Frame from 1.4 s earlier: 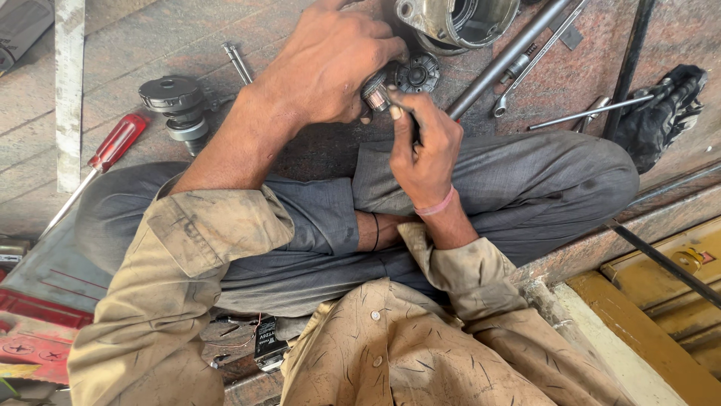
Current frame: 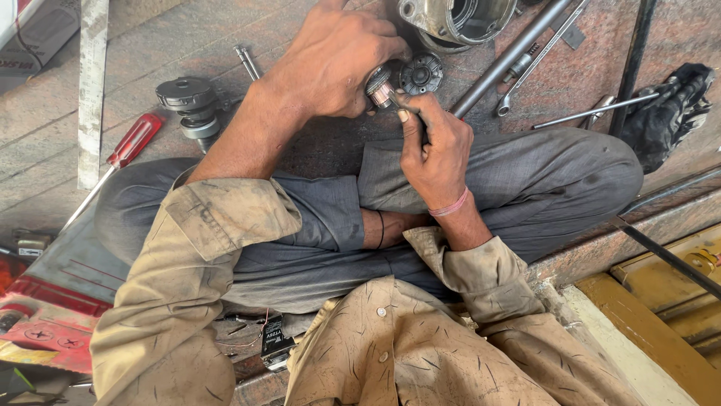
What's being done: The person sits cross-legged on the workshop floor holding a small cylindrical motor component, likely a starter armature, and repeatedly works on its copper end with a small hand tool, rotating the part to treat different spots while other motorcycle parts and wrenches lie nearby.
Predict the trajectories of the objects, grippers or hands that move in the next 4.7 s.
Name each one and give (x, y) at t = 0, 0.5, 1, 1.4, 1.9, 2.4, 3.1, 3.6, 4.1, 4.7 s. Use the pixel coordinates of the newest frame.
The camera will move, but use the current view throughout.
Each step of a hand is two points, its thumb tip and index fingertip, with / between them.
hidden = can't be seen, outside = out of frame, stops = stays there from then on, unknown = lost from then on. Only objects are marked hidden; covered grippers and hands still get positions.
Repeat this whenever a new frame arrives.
starter armature with copper end: (381, 87) (380, 88) (382, 90) (383, 93) (382, 90) (378, 95) (376, 95) (371, 97) (367, 98) (368, 103)
small metal scraping blade: (401, 106) (399, 108) (403, 110) (401, 105) (409, 113) (400, 109) (397, 108) (388, 115) (383, 117) (389, 113)
left hand: (373, 93)/(394, 57) (369, 87)/(397, 61) (368, 88)/(400, 61) (371, 91)/(402, 63) (364, 90)/(392, 72) (363, 98)/(387, 75) (361, 88)/(384, 62) (355, 114)/(380, 69) (356, 99)/(377, 72) (353, 109)/(386, 79)
right hand: (405, 109)/(405, 103) (405, 113)/(401, 102) (406, 111)/(405, 104) (402, 106)/(404, 101) (414, 120)/(413, 110) (404, 113)/(404, 102) (396, 111)/(399, 109) (387, 121)/(389, 113) (381, 121)/(381, 109) (381, 112)/(384, 103)

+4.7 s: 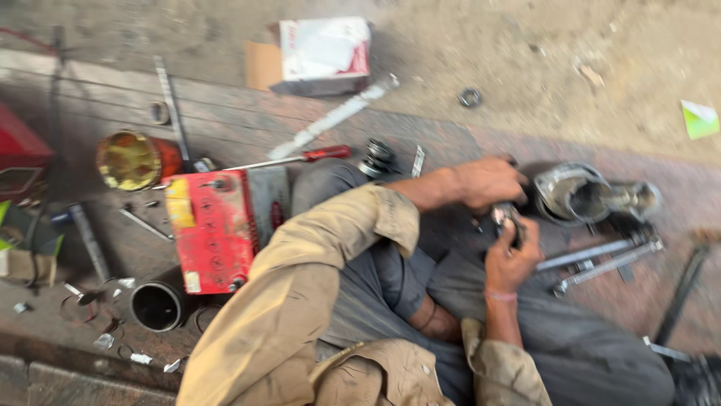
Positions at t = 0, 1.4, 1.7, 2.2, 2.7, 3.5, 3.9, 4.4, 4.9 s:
small metal scraping blade: (513, 223) (508, 226) (506, 228) (506, 228) (521, 241) (525, 220) stops
left hand: (490, 211)/(521, 205) (463, 230)/(511, 218) (462, 226)/(509, 215) (463, 231)/(508, 215) (470, 221)/(507, 212) (498, 207)/(527, 199) (495, 209)/(523, 198) (500, 205)/(520, 200) (497, 203)/(520, 199)
right hand: (509, 220)/(512, 217) (510, 231)/(510, 221) (508, 237)/(509, 223) (507, 239)/(509, 222) (523, 251)/(532, 230) (528, 228)/(535, 221) (525, 226)/(532, 216) (518, 224)/(523, 220) (521, 225)/(523, 217)

